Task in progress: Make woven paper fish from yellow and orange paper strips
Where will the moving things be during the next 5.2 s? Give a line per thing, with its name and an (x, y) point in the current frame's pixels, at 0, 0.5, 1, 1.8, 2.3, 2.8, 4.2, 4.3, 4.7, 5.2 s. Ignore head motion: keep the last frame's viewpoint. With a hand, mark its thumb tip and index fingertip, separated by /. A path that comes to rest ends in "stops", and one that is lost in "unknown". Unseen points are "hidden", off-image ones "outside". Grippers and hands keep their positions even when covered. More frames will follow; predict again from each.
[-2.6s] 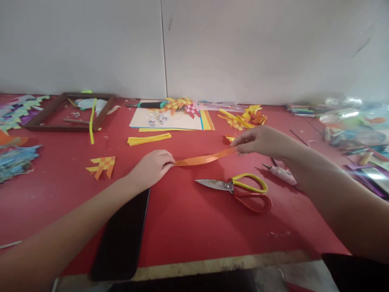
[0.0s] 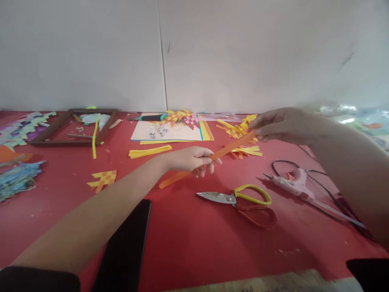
bunch of orange paper strips: (210, 158) (194, 137) (182, 149) (181, 151) (182, 171) (184, 183) (201, 149) (201, 149) (203, 135) (204, 142)
left hand: (215, 162)/(221, 167) (191, 143)/(199, 141) (173, 124)/(178, 132) (187, 130)/(188, 127) (198, 154)/(205, 150) (201, 168)/(208, 163) (202, 147)/(199, 162) (203, 147)/(198, 164) (196, 133)/(191, 146) (195, 149)/(190, 159)
right hand: (254, 130)/(250, 127) (244, 122)/(236, 123) (202, 161)/(192, 166) (192, 178)/(191, 187) (205, 145)/(198, 133) (208, 160)/(205, 148) (220, 136)/(222, 131) (220, 136)/(222, 130) (223, 127)/(225, 120) (219, 139)/(220, 133)

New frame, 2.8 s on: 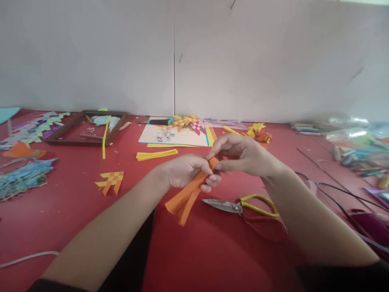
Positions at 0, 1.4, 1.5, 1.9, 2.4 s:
bunch of orange paper strips: (193, 188) (209, 155) (209, 155) (212, 142) (213, 149)
left hand: (211, 174)/(217, 170) (211, 153)/(207, 168) (212, 153)/(206, 170) (205, 139)/(200, 152) (203, 155)/(197, 165)
right hand: (217, 166)/(215, 155) (229, 143)/(232, 139) (230, 144)/(232, 138) (233, 135)/(235, 128) (227, 146)/(228, 140)

